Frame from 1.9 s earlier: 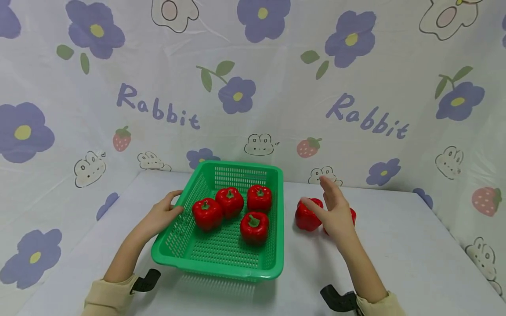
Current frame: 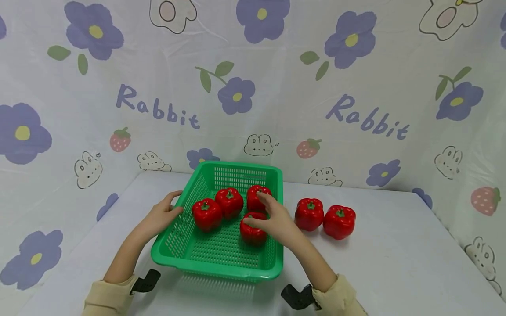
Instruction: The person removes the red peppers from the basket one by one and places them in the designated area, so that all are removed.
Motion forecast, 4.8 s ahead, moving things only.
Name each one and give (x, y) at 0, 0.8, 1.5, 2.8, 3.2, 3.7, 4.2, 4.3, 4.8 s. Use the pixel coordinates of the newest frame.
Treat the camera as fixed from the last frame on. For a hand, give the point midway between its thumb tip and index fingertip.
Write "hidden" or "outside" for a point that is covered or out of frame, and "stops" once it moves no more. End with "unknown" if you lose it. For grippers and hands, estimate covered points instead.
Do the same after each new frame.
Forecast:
red bell pepper: (253, 229) (252, 228) (250, 229) (231, 234) (224, 240) (224, 231) (236, 214) (240, 211) (271, 198)
right hand: (256, 201) (254, 213) (253, 213) (238, 225) (234, 229) (235, 220) (247, 206) (251, 203) (280, 194)

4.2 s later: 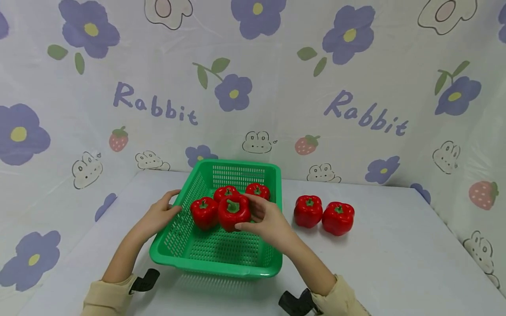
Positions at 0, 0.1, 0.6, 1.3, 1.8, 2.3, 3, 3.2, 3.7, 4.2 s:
red bell pepper: (234, 212) (238, 209) (269, 199) (317, 193) (349, 195) (373, 206) (374, 224) stops
right hand: (245, 204) (249, 201) (279, 192) (325, 185) (354, 188) (374, 198) (373, 215) stops

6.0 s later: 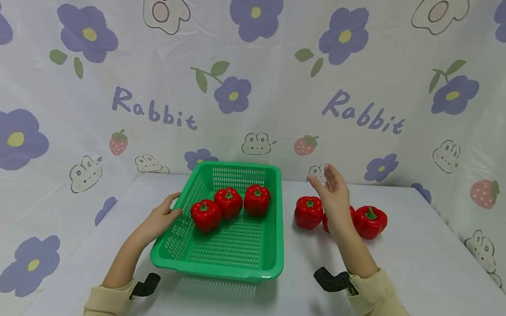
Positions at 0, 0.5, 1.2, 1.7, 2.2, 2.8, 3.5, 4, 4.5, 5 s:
right hand: (319, 169) (300, 167) (275, 162) (261, 157) (235, 162) (215, 181) (210, 191) (211, 197) (212, 200) (216, 204)

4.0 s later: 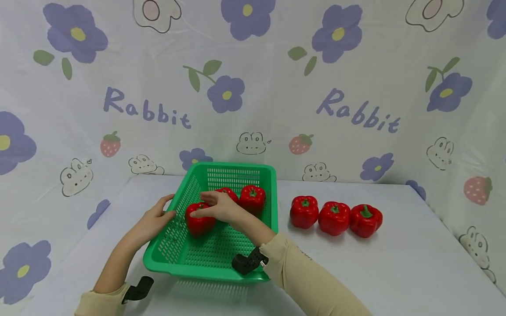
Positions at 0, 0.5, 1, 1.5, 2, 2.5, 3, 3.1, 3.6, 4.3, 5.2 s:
red bell pepper: (200, 219) (201, 220) (202, 221) (204, 225) (200, 215) (206, 201) (230, 190) (235, 191) (274, 194) (305, 221) (305, 239)
right hand: (207, 199) (208, 202) (212, 206) (216, 211) (212, 202) (219, 191) (241, 183) (248, 183) (285, 187) (310, 208) (305, 226)

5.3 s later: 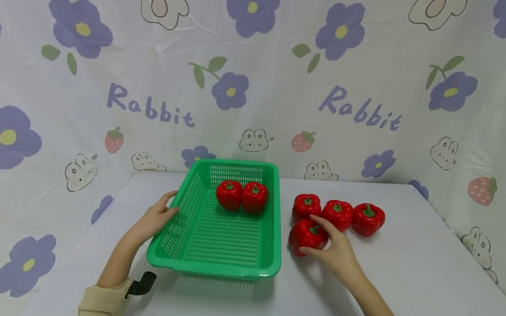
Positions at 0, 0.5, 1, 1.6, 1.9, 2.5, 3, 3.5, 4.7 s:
right hand: (306, 224) (306, 222) (307, 219) (305, 219) (305, 220) (306, 216) (305, 207) unknown

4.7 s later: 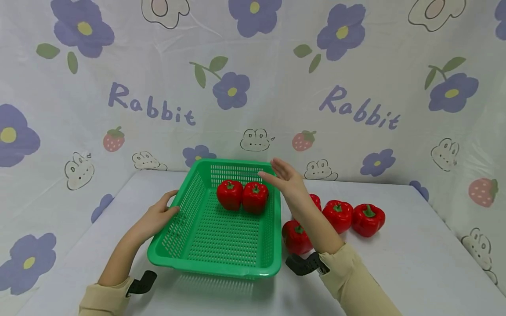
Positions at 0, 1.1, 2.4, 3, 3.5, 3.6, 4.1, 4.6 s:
red bell pepper: (255, 197) (255, 197) (252, 202) (248, 204) (240, 203) (240, 201) (237, 195) (238, 183)
right hand: (271, 164) (259, 173) (255, 184) (254, 191) (250, 193) (250, 192) (248, 187) (251, 178)

